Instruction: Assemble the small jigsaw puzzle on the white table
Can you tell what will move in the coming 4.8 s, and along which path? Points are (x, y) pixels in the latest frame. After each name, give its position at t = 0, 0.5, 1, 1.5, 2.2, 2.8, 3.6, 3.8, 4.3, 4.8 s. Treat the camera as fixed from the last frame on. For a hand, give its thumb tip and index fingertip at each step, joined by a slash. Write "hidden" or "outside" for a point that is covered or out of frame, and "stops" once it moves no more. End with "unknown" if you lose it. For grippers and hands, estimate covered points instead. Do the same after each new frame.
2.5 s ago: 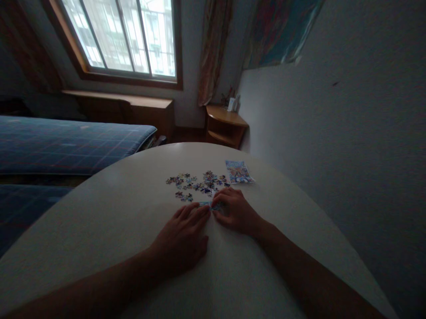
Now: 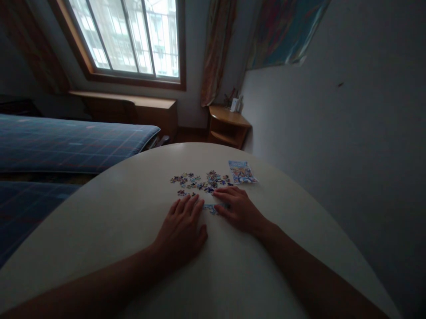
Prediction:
light blue puzzle piece: hidden hidden hidden hidden (191, 194) (198, 199) (211, 220) stops
left hand: (201, 225)/(204, 202) (199, 209)/(199, 190) (191, 196)/(192, 185) (193, 198)/(196, 187) (185, 198)/(196, 189) (196, 200)/(202, 195) (208, 221)/(209, 220) (202, 210)/(207, 209) (202, 213)/(206, 214) (203, 212)/(206, 215)
right hand: (215, 207)/(212, 194) (214, 214)/(209, 199) (213, 215)/(208, 203) (214, 214)/(208, 203) (214, 213)/(209, 203) (216, 210)/(211, 204) (219, 208)/(215, 202) (218, 212)/(213, 206) (215, 223)/(213, 217) (214, 223)/(210, 214)

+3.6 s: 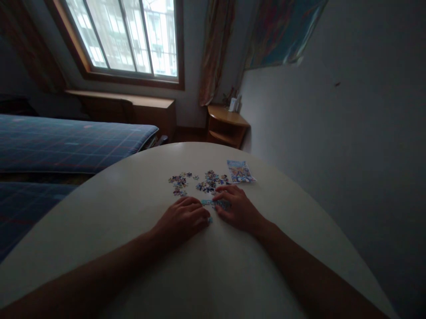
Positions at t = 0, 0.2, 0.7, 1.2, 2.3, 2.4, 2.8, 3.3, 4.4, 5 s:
light blue puzzle piece: (210, 219) (211, 217) (211, 217) (211, 216) (209, 209) stops
left hand: (206, 220)/(207, 218) (200, 209)/(206, 208) (200, 211)/(204, 212) (201, 211)/(205, 214) (201, 211)/(203, 215) (201, 211)/(203, 215) (201, 212)/(203, 215) (203, 214)/(210, 213) stops
right hand: (218, 206)/(213, 201) (216, 210)/(211, 205) (214, 222)/(211, 216) (212, 222)/(209, 213) (210, 213)/(211, 207) (209, 213)/(210, 207) (215, 205)/(213, 202) (223, 200)/(217, 198) (225, 193)/(223, 190) (226, 193)/(227, 190)

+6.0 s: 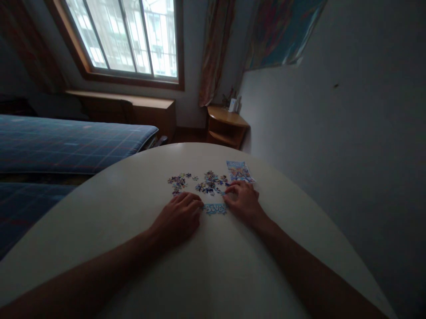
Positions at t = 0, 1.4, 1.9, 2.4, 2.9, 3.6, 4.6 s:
light blue puzzle piece: (224, 194) (214, 201) (216, 207) (214, 212) (214, 212) (216, 219) (216, 214)
left hand: (197, 213)/(204, 208) (200, 219)/(214, 214) (199, 219)/(214, 213) (200, 217)/(211, 212) (202, 217)/(213, 211) stops
right hand: (225, 196)/(225, 193) (215, 204)/(215, 198) (218, 207)/(215, 203) (215, 216)/(215, 210) (216, 215)/(216, 211) (220, 223)/(217, 216) (220, 216)/(218, 212)

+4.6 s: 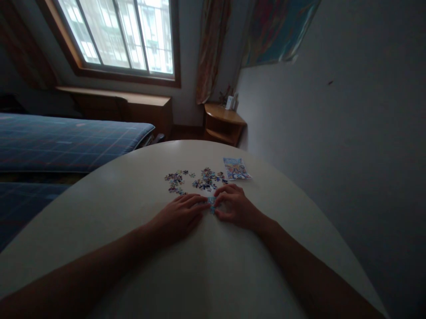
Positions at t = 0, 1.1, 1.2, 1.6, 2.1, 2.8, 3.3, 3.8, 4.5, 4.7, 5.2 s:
left hand: (200, 214)/(212, 208) (199, 215)/(214, 209) (199, 216)/(214, 209) (199, 216)/(211, 212) (199, 215)/(209, 213) (199, 215)/(210, 213) (199, 216)/(210, 213) (183, 200)/(191, 191) (180, 192)/(184, 181) (178, 191)/(179, 177) (178, 190)/(181, 179)
right hand: (217, 213)/(215, 208) (216, 212)/(215, 211) (216, 213)/(214, 211) (234, 185)/(231, 180) (229, 189)/(225, 184) (230, 187)/(223, 179) (229, 188)/(222, 176) stops

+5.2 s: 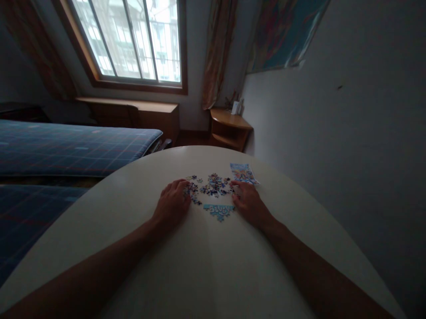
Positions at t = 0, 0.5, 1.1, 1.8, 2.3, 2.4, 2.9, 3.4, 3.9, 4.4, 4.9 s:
blue patterned puzzle piece: hidden hidden hidden hidden hidden hidden (209, 181) (209, 179) (206, 180) (215, 209) (217, 209)
left hand: (186, 195)/(189, 184) (181, 195)/(188, 182) (187, 196)/(191, 185) (200, 203)/(203, 190) (202, 205)/(206, 191) (201, 204)/(205, 190) (202, 206)/(212, 202) (203, 207)/(213, 203) (202, 205)/(213, 202) (205, 212)/(214, 213) (209, 217)/(215, 215)
right hand: (235, 195)/(231, 183) (234, 195)/(230, 184) (228, 199)/(222, 185) (220, 205)/(218, 189) (212, 193)/(208, 182) (214, 190)/(211, 182) (209, 185)/(212, 182) (210, 182)/(213, 179) (209, 181)/(208, 179) (221, 209)/(219, 209) (221, 210)/(220, 207)

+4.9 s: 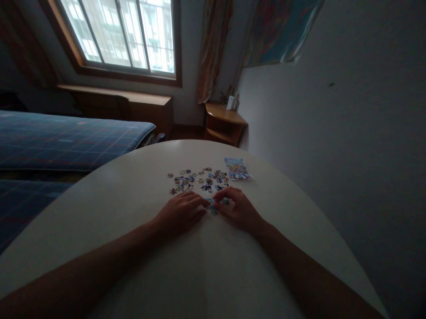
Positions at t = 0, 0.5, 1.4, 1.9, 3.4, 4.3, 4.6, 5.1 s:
blue patterned puzzle piece: (211, 202) (207, 208) stops
left hand: (203, 210)/(208, 208) (199, 208)/(203, 208) (201, 210)/(205, 211) (205, 216)/(212, 214) (188, 193)/(192, 189) (177, 186)/(184, 181) (181, 187)/(184, 182) (190, 195)/(195, 191)
right hand: (214, 204)/(214, 200) (220, 202)/(214, 198) (216, 212)/(209, 204) (227, 191)/(222, 187) (214, 199)/(212, 189) (219, 196)/(221, 191) (224, 193)/(224, 186) (223, 192)/(224, 185)

